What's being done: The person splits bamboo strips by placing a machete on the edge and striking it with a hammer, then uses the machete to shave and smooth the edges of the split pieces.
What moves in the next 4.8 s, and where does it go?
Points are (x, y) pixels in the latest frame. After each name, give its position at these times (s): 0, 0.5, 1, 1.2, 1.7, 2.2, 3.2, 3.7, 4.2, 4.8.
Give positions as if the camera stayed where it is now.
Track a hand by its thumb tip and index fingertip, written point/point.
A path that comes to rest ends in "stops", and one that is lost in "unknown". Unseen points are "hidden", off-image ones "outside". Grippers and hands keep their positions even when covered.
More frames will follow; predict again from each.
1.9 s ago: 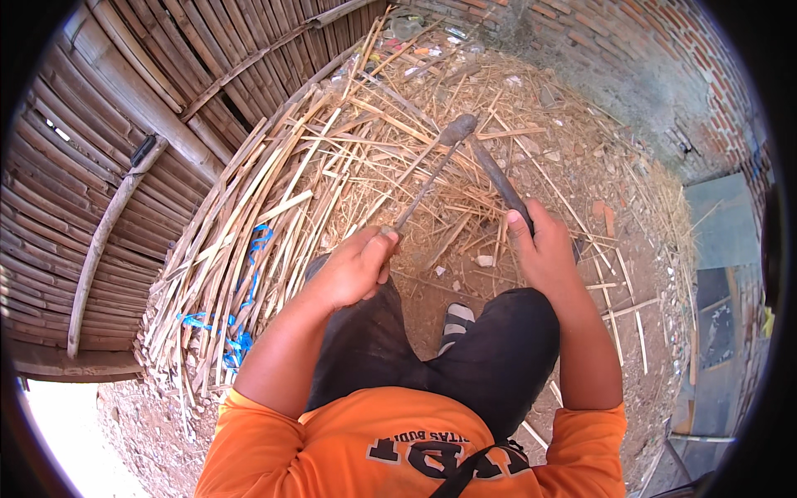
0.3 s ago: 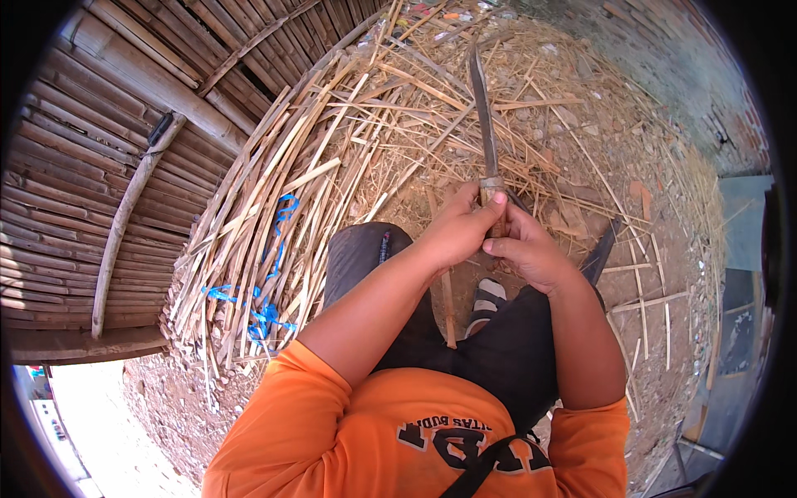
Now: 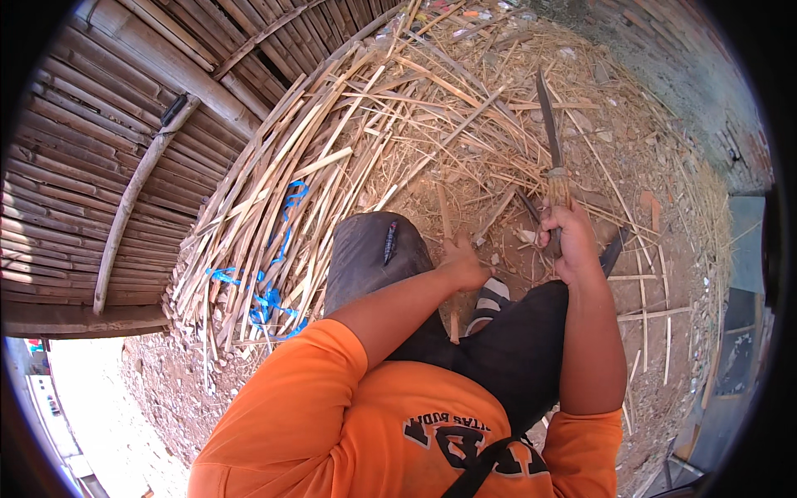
machete with wooden handle: (554, 149) (574, 151) (584, 145) (584, 141) (548, 135) (540, 134) (539, 141) (531, 140) (523, 140) (519, 143)
short flat bamboo piece: (448, 255) (465, 240) hidden hidden hidden hidden hidden hidden hidden hidden
pale narrow bamboo strip: hidden hidden hidden hidden hidden (335, 194) (258, 179) stops
left hand: (487, 269)/(460, 233) (471, 246)/(467, 202) (272, 206)/(266, 177) (297, 251)/(287, 235) (324, 287)/(309, 274) (295, 270)/(293, 267) (270, 264)/(248, 253) (262, 253)/(260, 242) (240, 248)/(239, 242) (284, 279)/(278, 273)
right hand: (547, 216)/(544, 202) (567, 189)/(564, 198) (596, 181)/(572, 195) (604, 180)/(572, 190) (558, 177)/(549, 190) (550, 174)/(544, 190) (549, 183)/(541, 198) (542, 179)/(537, 195) (534, 177)/(529, 195) (533, 179)/(527, 197)

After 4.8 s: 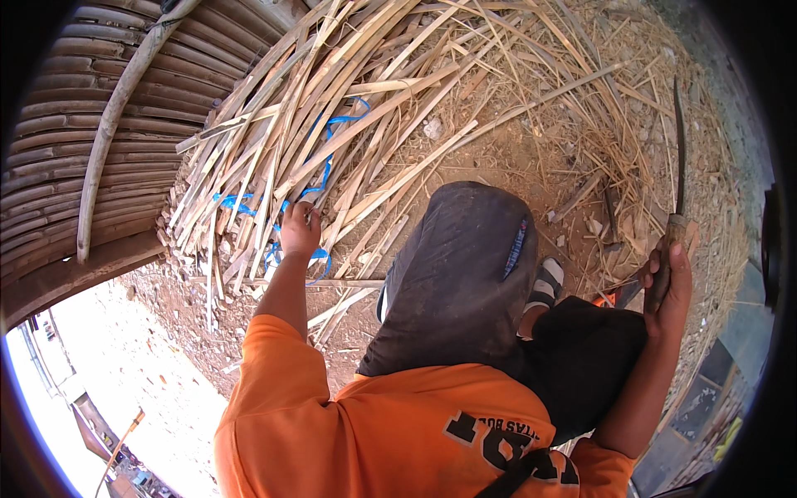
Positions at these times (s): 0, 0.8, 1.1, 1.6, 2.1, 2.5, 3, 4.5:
machete with wooden handle: (680, 190) (678, 199) (679, 197) (683, 203) (693, 207) (700, 212) (696, 179) (750, 232)
long thin bamboo slat: (405, 177) (420, 178) (422, 221) (422, 221) (422, 221) hidden hidden hidden
wide bamboo strip with frayed end: hidden hidden (370, 154) (360, 157) (316, 88) (436, 30) (517, 53) (556, 154)
left hand: (315, 214)/(308, 205) (360, 231)/(343, 213) (365, 246)/(350, 225) (342, 225)/(336, 221) (331, 116)/(328, 119) (479, 83)/(473, 75) (541, 109)/(535, 122) (403, 190)/(398, 151)
right hand: (680, 240)/(661, 245) (675, 250)/(660, 256) (675, 249)/(661, 258) (677, 254)/(663, 263) (684, 262)/(667, 264) (686, 270)/(669, 261) (664, 264)/(671, 247) (717, 228)/(714, 230)

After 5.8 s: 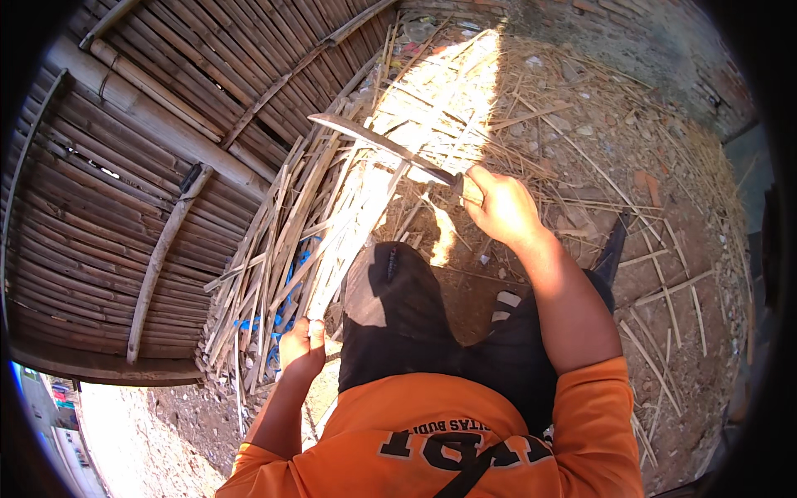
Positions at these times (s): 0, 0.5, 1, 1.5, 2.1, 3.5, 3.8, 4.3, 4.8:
machete with wooden handle: (408, 157) (469, 111) (481, 90) (472, 110) (473, 107) (550, 93) (556, 100) (532, 90) (548, 38)
wide bamboo strip with frayed end: (364, 230) (380, 199) (389, 212) (387, 218) (373, 212) hidden hidden hidden hidden
long pale bamboo strip: hidden hidden hidden hidden hidden (304, 205) (306, 200) (338, 125) (433, 64)
left hand: (323, 321)/(312, 334) (304, 324)/(290, 333) (300, 333)/(289, 338) (304, 335)/(298, 343) (303, 336)/(300, 350) (302, 279)/(298, 277) (296, 272)/(292, 276) (297, 239)/(303, 240) (381, 186)/(381, 187)
right hand: (468, 202)/(469, 186) (503, 172)/(508, 160) (494, 179)/(493, 156) (490, 192)/(491, 181) (496, 183)/(504, 178) (548, 144)/(556, 150) (549, 147)/(557, 151) (525, 150)/(536, 150) (562, 109)/(572, 102)

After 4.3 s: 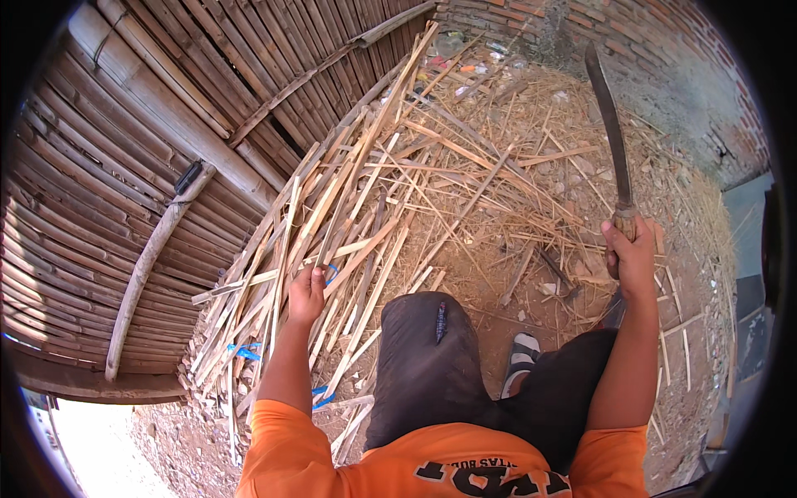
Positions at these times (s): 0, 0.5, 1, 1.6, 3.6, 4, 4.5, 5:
machete with wooden handle: (619, 162) (667, 133) (654, 116) (480, 239) (498, 246) (468, 285) (477, 260) (503, 237)
long pale bamboo strip: (370, 139) (486, 92) (519, 121) (491, 179) (461, 280) (471, 296) (471, 280) (469, 281)
left hand: (318, 270)/(322, 270) (427, 224)/(425, 224) (442, 239)/(436, 238) (418, 313)/(393, 325) (383, 404)/(365, 416) (385, 398)/(368, 408) (389, 386)/(371, 397) (387, 390)/(367, 400)
right hand: (602, 222)/(608, 221) (668, 211)/(664, 195) (647, 209)/(652, 196) (542, 277)/(547, 254) (553, 282)/(544, 264) (524, 310)/(521, 296) (533, 301)/(529, 284) (546, 283)/(544, 269)

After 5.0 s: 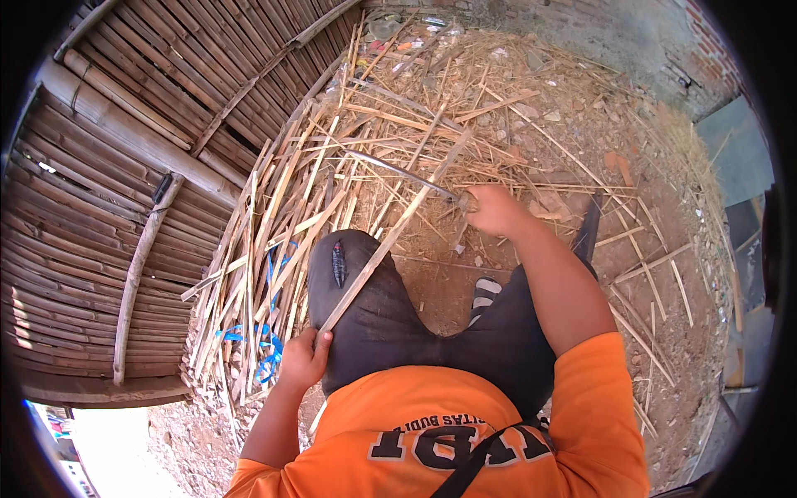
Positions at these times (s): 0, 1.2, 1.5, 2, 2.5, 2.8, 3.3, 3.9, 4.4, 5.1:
machete with wooden handle: (417, 178) (407, 179) (403, 192) (419, 188) (438, 171) (379, 264) (381, 254) (437, 163) (439, 162) (387, 241)
long pale bamboo strip: (398, 227) (388, 210) (385, 213) (394, 230) (381, 237) (371, 254) (369, 257) (386, 233) (397, 224) (398, 231)
right hand: (471, 213)/(467, 201) (464, 211)/(464, 192) (467, 215)/(459, 201) (461, 226)/(461, 218) (460, 217)/(465, 208) (440, 253)/(441, 241) (449, 238)/(446, 226) (467, 207)/(466, 199) (469, 208)/(471, 199) (452, 246)/(448, 233)

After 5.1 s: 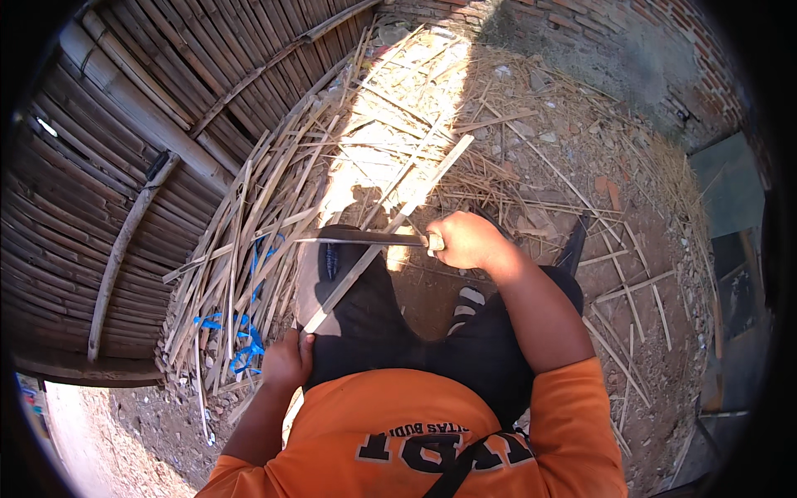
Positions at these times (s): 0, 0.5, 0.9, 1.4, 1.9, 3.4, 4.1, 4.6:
machete with wooden handle: (380, 238) (378, 256) (390, 223) (376, 236) (384, 237) (375, 242) (458, 163) (432, 172)
right hand: (443, 249)/(440, 237) (438, 254)/(435, 242) (450, 242)/(449, 232) (439, 247)/(439, 237) (442, 248)/(443, 234) (440, 248)/(443, 231) (472, 216)/(480, 207) (465, 219)/(469, 208)

